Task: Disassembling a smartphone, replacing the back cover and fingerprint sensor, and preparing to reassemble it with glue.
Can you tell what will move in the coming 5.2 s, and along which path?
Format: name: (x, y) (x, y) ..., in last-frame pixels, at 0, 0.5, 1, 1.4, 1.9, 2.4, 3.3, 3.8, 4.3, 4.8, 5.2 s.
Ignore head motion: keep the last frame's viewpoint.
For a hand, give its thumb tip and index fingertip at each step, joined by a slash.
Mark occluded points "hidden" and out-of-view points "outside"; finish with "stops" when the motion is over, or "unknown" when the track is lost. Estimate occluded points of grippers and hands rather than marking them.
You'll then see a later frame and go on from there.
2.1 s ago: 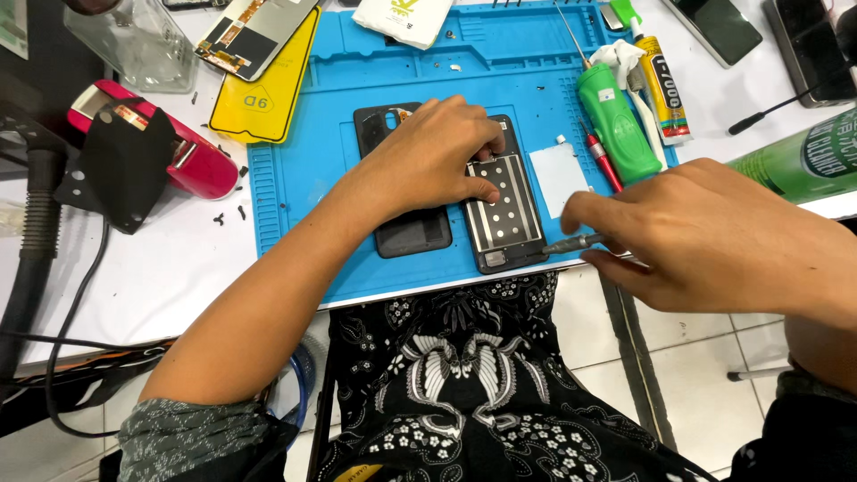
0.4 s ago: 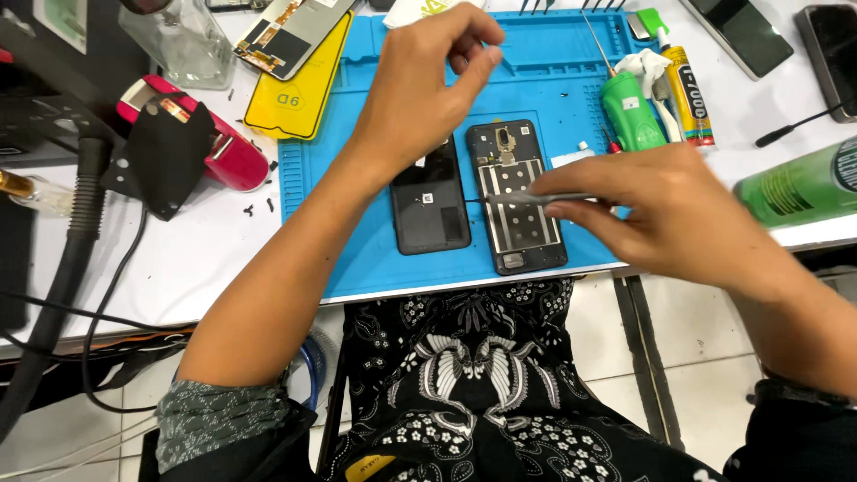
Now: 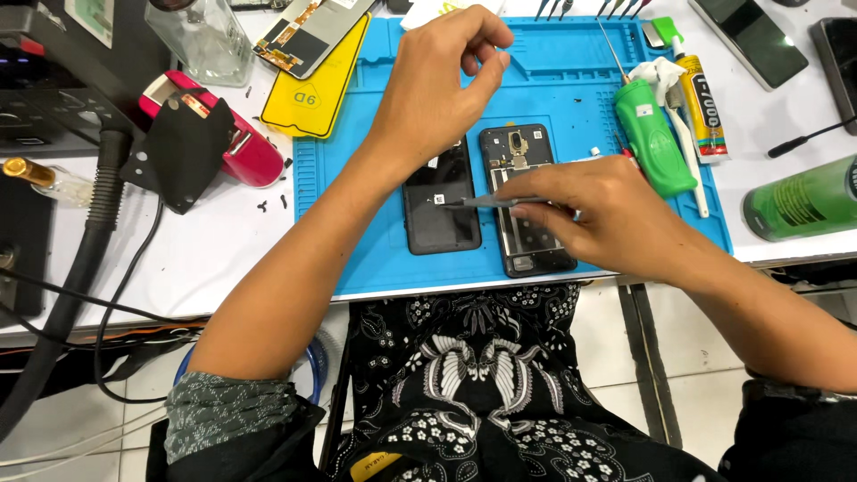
silver precision screwdriver: (506, 202) (674, 137) (675, 136) (683, 127) (578, 264) (559, 260) (563, 261) (553, 261) (554, 259) (560, 236) (484, 197)
left hand: (500, 58)/(507, 52) (564, 117)/(557, 138) (566, 117)/(552, 131) (568, 117)/(577, 107) (521, 194)/(516, 150) (521, 197)/(517, 149) (521, 197)/(516, 148) (520, 198)/(517, 150) (520, 197)/(515, 149) (536, 117)/(525, 98) (498, 42)/(499, 44)
right hand: (514, 210)/(494, 196) (678, 142)/(681, 117) (681, 142)/(684, 119) (690, 133)/(692, 107) (613, 269)/(596, 268) (595, 269)/(580, 273) (567, 287)/(631, 264) (566, 273)/(624, 265) (571, 290)/(549, 245) (565, 252)/(578, 229) (490, 208)/(479, 194)

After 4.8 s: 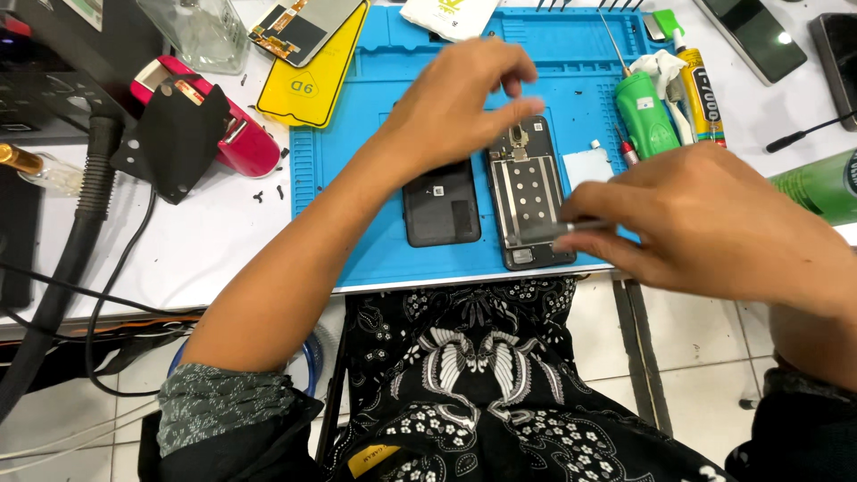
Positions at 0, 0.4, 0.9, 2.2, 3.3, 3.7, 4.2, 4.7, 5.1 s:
silver precision screwdriver: (562, 229) (486, 189) (653, 117) (574, 242) (538, 241) (549, 237) (538, 240) (553, 237) (552, 238)
left hand: (539, 109)/(528, 89) (502, 30)/(504, 32) (544, 74)/(559, 101) (524, 148)/(503, 152) (518, 181)/(504, 170) stops
right hand: (567, 245)/(581, 222) (493, 200)/(481, 186) (652, 130)/(658, 94) (615, 245)/(590, 240) (554, 243)/(612, 233) (550, 250)/(620, 236) (553, 236)/(627, 235) (566, 250)/(571, 224) (562, 248)/(588, 231)

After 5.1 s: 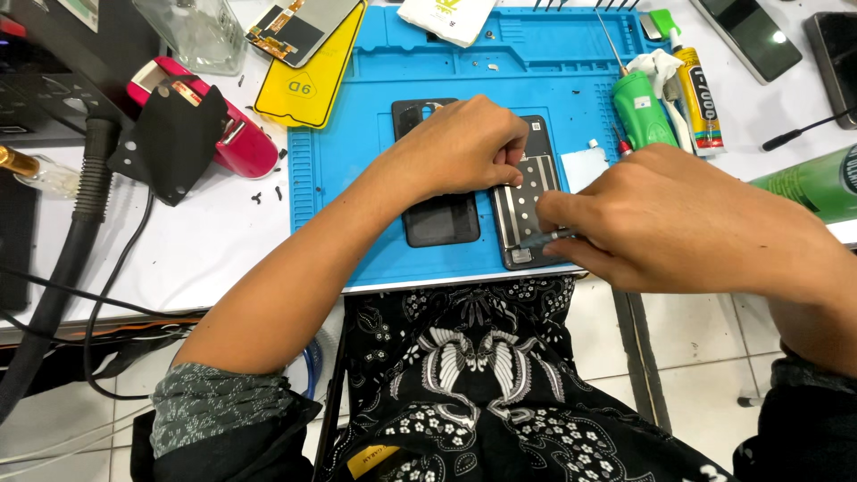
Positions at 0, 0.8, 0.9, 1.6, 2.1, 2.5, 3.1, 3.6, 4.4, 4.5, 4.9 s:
silver precision screwdriver: (552, 237) (494, 178) (496, 176) (684, 135) (679, 142) (678, 147) (661, 242) (654, 239) (620, 241) (617, 242) (607, 241)
left hand: (516, 182)/(504, 168) (497, 55)/(509, 56) (500, 54)/(509, 57) (564, 129)/(578, 112) (565, 139)/(554, 143) (566, 143)/(558, 148) (534, 211)/(544, 176) (533, 214)/(540, 181) stops
right hand: (562, 246)/(588, 229) (499, 190)/(486, 175) (503, 185)/(491, 174) (690, 139)/(691, 118) (679, 145)/(680, 125) (678, 154)/(676, 129) (678, 250)/(655, 243) (660, 248)/(643, 239) (643, 242)/(656, 236) (637, 243)/(675, 241) (624, 236)/(692, 233)

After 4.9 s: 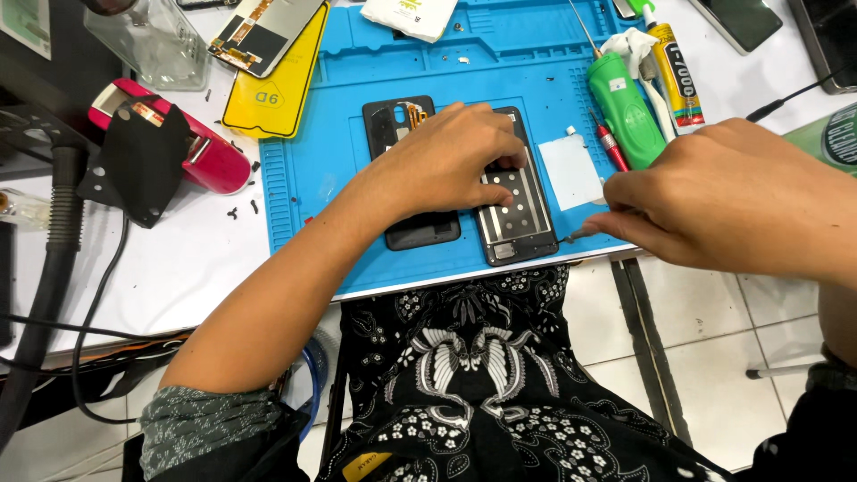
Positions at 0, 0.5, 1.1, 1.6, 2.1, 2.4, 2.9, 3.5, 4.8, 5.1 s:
silver precision screwdriver: (587, 232) (611, 218) (616, 223) (617, 219) (599, 234) (616, 229) (615, 230) (661, 187) (569, 157) (568, 155)
left hand: (509, 208)/(512, 177) (510, 209)/(512, 176) (509, 209)/(511, 176) (510, 209)/(511, 177) (510, 208)/(513, 175) (509, 208)/(513, 175) (511, 209)/(512, 176) (518, 129)/(509, 108) (395, 169)/(373, 151) (394, 167)/(380, 156)
right hand: (603, 226)/(671, 218) (619, 249)/(591, 198) (634, 231)/(612, 217) (607, 259)/(607, 198) (606, 238)/(670, 227) (608, 239)/(651, 224) (605, 240)/(658, 227) (652, 212)/(638, 176) (576, 161)/(591, 153) (578, 161)/(590, 153)

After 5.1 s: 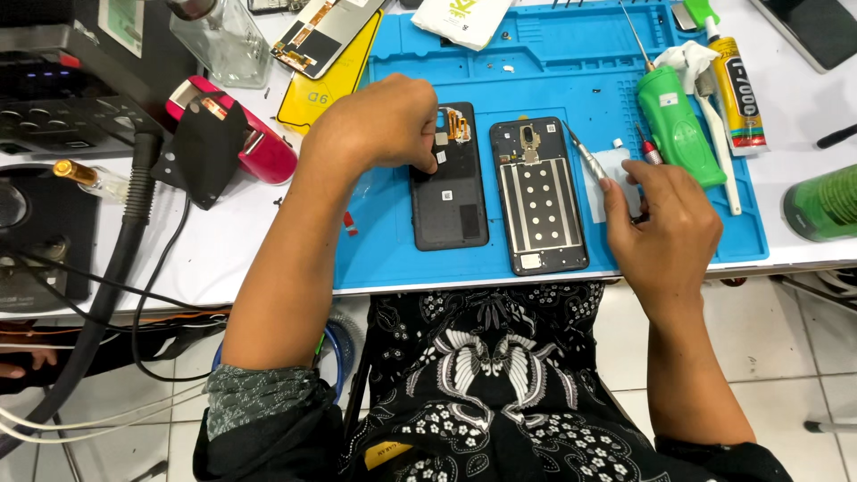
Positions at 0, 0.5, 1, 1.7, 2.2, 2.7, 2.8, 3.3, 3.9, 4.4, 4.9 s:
silver precision screwdriver: (597, 170) (614, 175) (606, 179) stops
dark purple phone back cover: (446, 178) (446, 178) (446, 178) (446, 179) (448, 179) (530, 124) (583, 113) (645, 183) (619, 207) (578, 211) (583, 214)
small SIM card tray: (438, 158) (504, 97) stops
left hand: (425, 170)/(412, 159) (491, 107)/(487, 97) (481, 99)/(490, 92) (473, 179)/(420, 107) (441, 145)/(422, 86) (550, 144)/(483, 8) (508, 114)/(473, 27) (646, 194)/(627, 158) (631, 151)/(618, 145) (581, 151)/(573, 153) (543, 151)/(549, 161)
right hand: (611, 176)/(625, 169) (611, 179)/(626, 173) (613, 180)/(625, 175) (625, 178)/(635, 164) (607, 188)/(630, 154) (528, 203)/(542, 143) (589, 180)/(595, 121) (651, 170)/(617, 236) (646, 223)/(577, 264) (571, 218)/(543, 264) (544, 251)/(548, 276)

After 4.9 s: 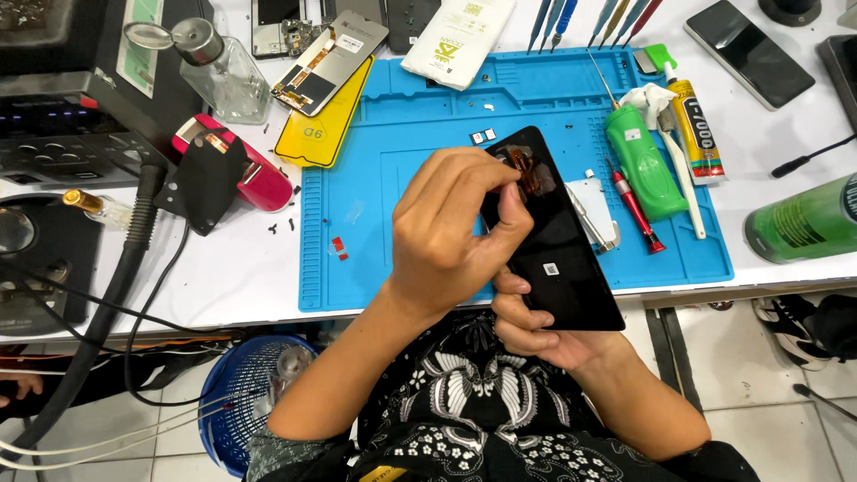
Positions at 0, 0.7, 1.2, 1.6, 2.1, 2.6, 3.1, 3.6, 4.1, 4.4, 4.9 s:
dark purple phone back cover: (546, 233) (544, 226) (587, 225) (586, 266) (495, 296) (468, 320) (451, 298) (540, 258) (557, 221) (537, 208) (520, 199)
left hand: (508, 178)/(514, 187) (483, 187)/(486, 191) (511, 200)/(509, 206) (513, 233)/(515, 230) (466, 248)/(467, 252) (448, 282)/(448, 283) (427, 261)/(427, 263) (482, 215)/(487, 220) (493, 201)/(492, 204) (462, 208)/(466, 198) (450, 226)/(473, 180)
right hand: (522, 270)/(526, 293) (559, 233)/(550, 259) (581, 250)/(578, 269) (578, 284)/(559, 304) (557, 252)/(563, 311) (488, 277)/(504, 290) (520, 292)/(519, 300) (610, 229)/(508, 258) (537, 249)/(548, 158) (508, 222)/(524, 164) (491, 200)/(513, 158)

